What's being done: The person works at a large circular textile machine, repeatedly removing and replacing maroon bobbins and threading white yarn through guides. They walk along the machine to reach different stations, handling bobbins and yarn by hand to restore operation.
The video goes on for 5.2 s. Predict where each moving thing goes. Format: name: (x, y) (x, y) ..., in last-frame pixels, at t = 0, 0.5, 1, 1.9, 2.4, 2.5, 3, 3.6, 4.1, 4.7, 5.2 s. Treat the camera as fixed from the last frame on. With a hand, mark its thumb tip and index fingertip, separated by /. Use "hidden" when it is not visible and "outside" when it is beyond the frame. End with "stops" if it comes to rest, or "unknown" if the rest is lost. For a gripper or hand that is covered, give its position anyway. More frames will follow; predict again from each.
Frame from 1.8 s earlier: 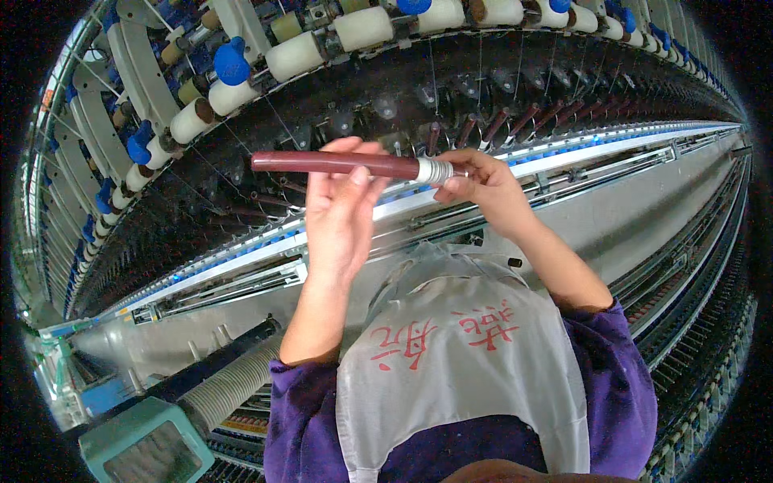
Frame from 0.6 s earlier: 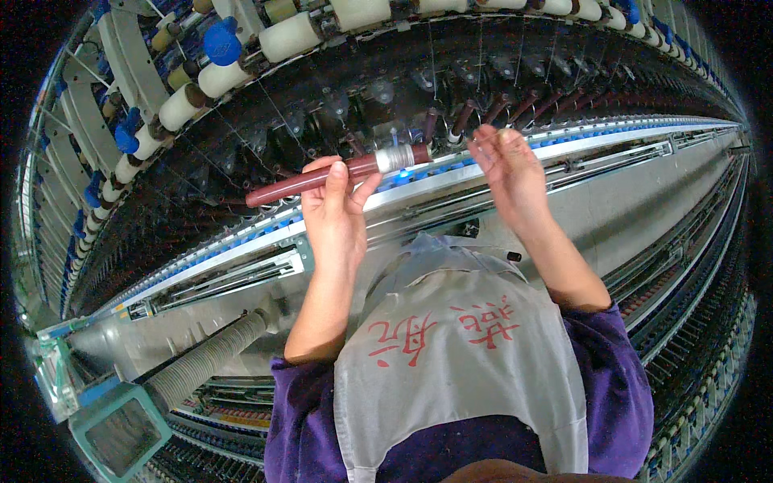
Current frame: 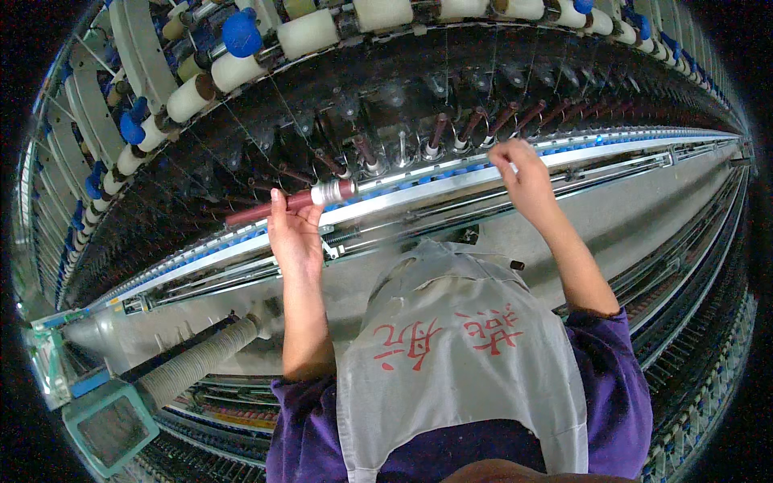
maroon bobbin: (292, 203) (351, 214) (334, 262) (229, 277) (359, 172) (391, 136) (408, 138) (400, 146) stops
left hand: (276, 192)/(285, 193) (364, 228)/(352, 220) (339, 274)/(328, 268) (234, 271)/(230, 273) (367, 180)/(357, 168) (394, 144)/(382, 131) (403, 140)/(395, 143) (398, 206)/(403, 216) (375, 308)/(369, 308) (364, 259)/(365, 261) (365, 313)/(363, 313)
right hand: (493, 159)/(496, 155) (476, 176)/(476, 168) (473, 160)/(477, 160) (417, 166)/(412, 163) (465, 234)/(460, 233) (463, 239)/(459, 236) (624, 265)/(612, 264) outside (437, 159)/(444, 155) outside outside

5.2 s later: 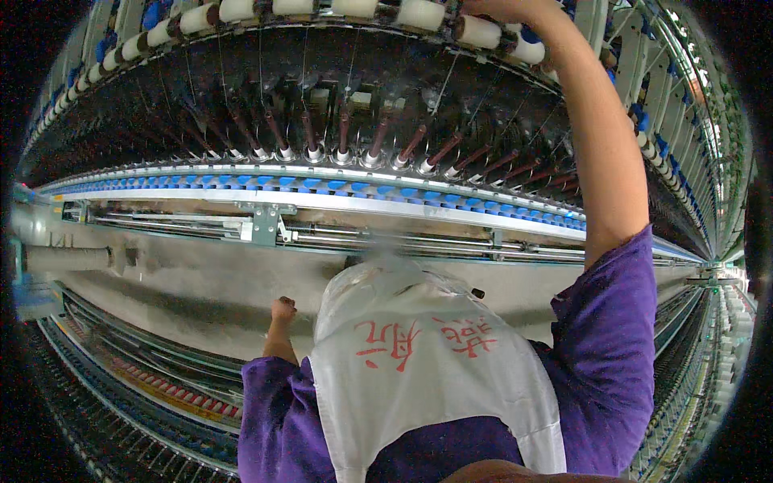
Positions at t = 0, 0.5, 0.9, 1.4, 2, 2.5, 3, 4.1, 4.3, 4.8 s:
maroon bobbin: hidden hidden hidden (412, 143) (412, 143) (411, 140) (391, 124) (292, 139) (321, 146) (318, 166)
left hand: (296, 307)/(294, 306) (314, 302)/(315, 302) (271, 358)/(271, 360) (195, 338)/(197, 340) (384, 178)/(382, 157) (424, 139)/(413, 132) (418, 103)/(407, 88) (283, 129)/(288, 134) (315, 136)/(319, 139) (340, 176)/(337, 173)
right hand: (476, 2)/(491, 9) outside outside (427, 164)/(423, 167) (364, 200)/(367, 200) (364, 206)/(365, 199) (431, 175)/(431, 156) (549, 258)/(543, 251) (517, 230)/(518, 221) (434, 204)/(430, 211)

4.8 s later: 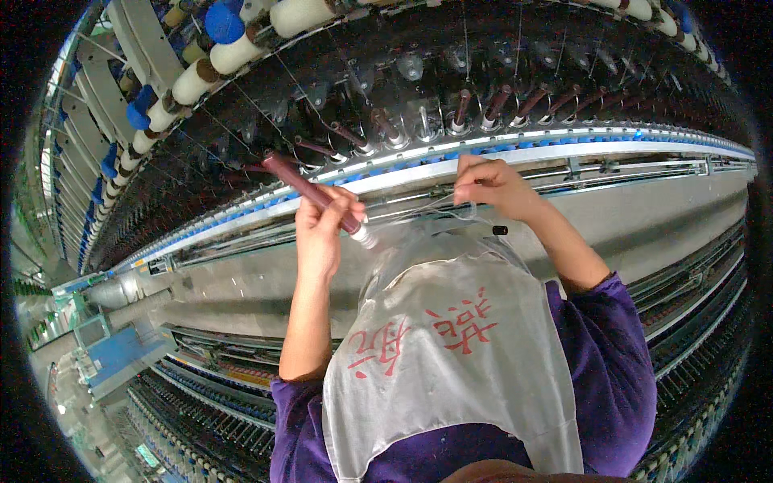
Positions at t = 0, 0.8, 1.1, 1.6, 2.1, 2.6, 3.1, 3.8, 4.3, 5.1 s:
maroon bobbin: (319, 199) (308, 262) (284, 263) (275, 241) (282, 196) (413, 96) (425, 118) stops
left hand: (346, 198)/(343, 195) (312, 256)/(313, 256) (286, 257)/(290, 249) (282, 239)/(275, 240) (303, 194)/(293, 182) (428, 97)/(413, 94) (435, 154)/(425, 156) (410, 203)/(416, 212) (426, 205)/(438, 201) (206, 335)/(228, 341)
right hand: (455, 193)/(456, 199) (475, 169)/(473, 163) (460, 171)/(459, 164) (444, 147)/(438, 132) (470, 190)/(471, 191) (498, 239)/(496, 236) (572, 281)/(554, 254) (517, 138)/(512, 136) (447, 168)/(436, 174) (416, 245)/(416, 277)

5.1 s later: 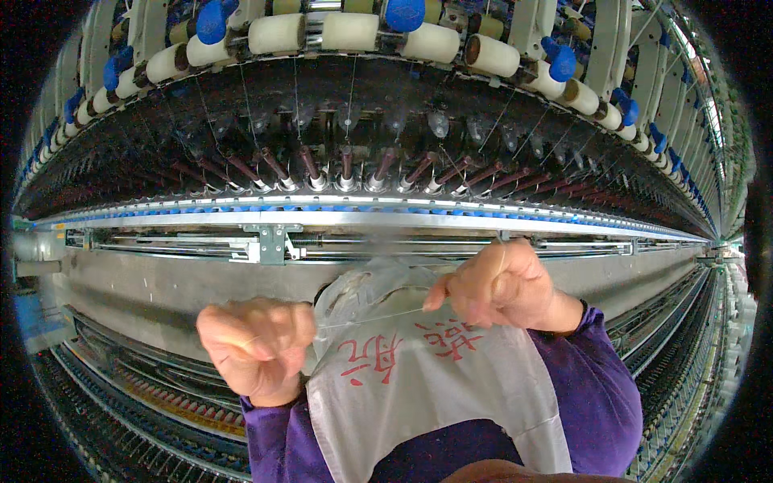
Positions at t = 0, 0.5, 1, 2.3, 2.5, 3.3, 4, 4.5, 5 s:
left hand: (209, 345)/(236, 356) (260, 303)/(255, 309) (293, 314)/(288, 319) (255, 346)/(253, 341) (247, 375)/(247, 373) (159, 372)/(164, 376) (82, 334)/(86, 339) (90, 336)/(92, 338) (48, 303)/(50, 304)
right hand: (517, 264)/(495, 292) (501, 58)/(508, 57) (509, 29)/(520, 30) outside (551, 15)/(561, 11) (188, 254)/(193, 250) (136, 249)/(139, 246) (58, 247)/(60, 245) (76, 239)/(77, 236)

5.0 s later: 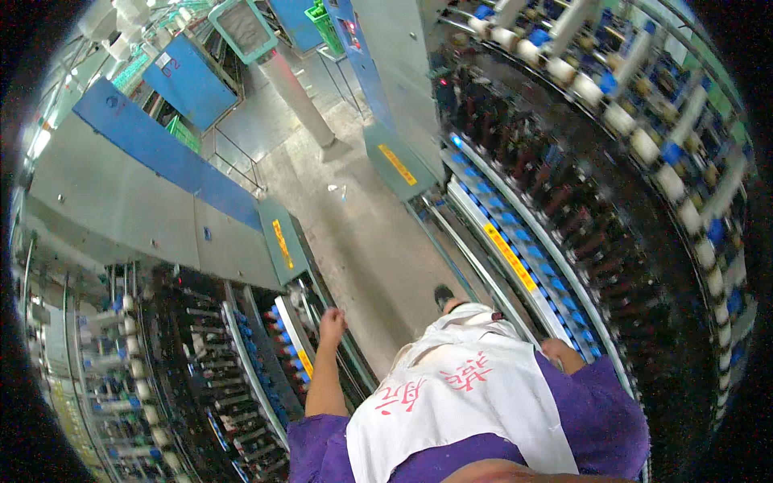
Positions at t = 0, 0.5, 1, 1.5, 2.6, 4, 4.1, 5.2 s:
left hand: (343, 314)/(345, 318) (329, 313)/(331, 320) (254, 197)/(255, 201) (248, 186)/(250, 190) (242, 98)/(242, 101) (345, 19)/(345, 20) (369, 7)/(368, 10) (423, 9)/(423, 11)
right hand: (543, 356)/(547, 353) (410, 171)/(412, 173) (381, 159)/(385, 161) (326, 120)/(329, 121) (282, 96)/(284, 99) (347, 35)/(348, 37) (345, 42)/(345, 44) (422, 18)/(425, 21)

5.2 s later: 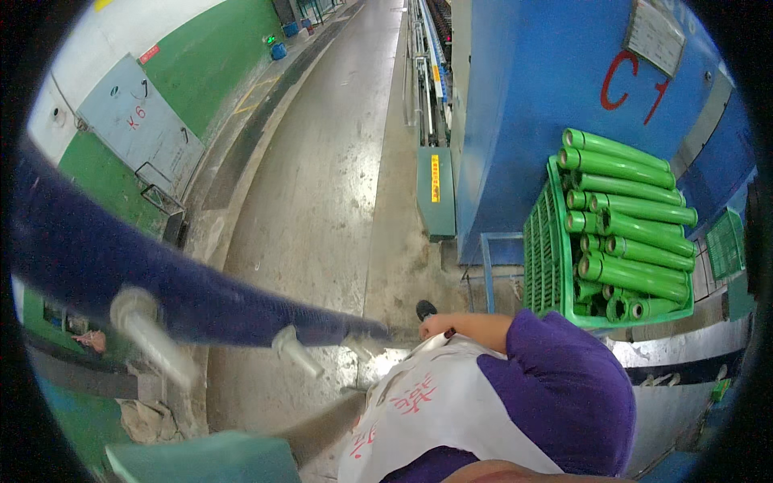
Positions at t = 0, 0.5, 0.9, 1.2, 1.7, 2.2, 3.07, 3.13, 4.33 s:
full white yarn bobbin: hidden hidden hidden (405, 229) (405, 229) (405, 229) (400, 45) (402, 44) outside
left hand: (367, 408)/(369, 408) (348, 303)/(348, 303) (332, 281)/(331, 282) (270, 212)/(270, 214) (308, 130)/(310, 132) (306, 113)/(306, 115) (380, 44)/(382, 46) (388, 36)/(390, 38) outside
right hand: (428, 344)/(424, 340) (403, 251)/(401, 251) (371, 188)/(368, 190) (395, 152)/(397, 153) (390, 143)/(393, 147) (375, 77)/(377, 78) (400, 45)/(403, 48) (401, 44)/(404, 46) outside

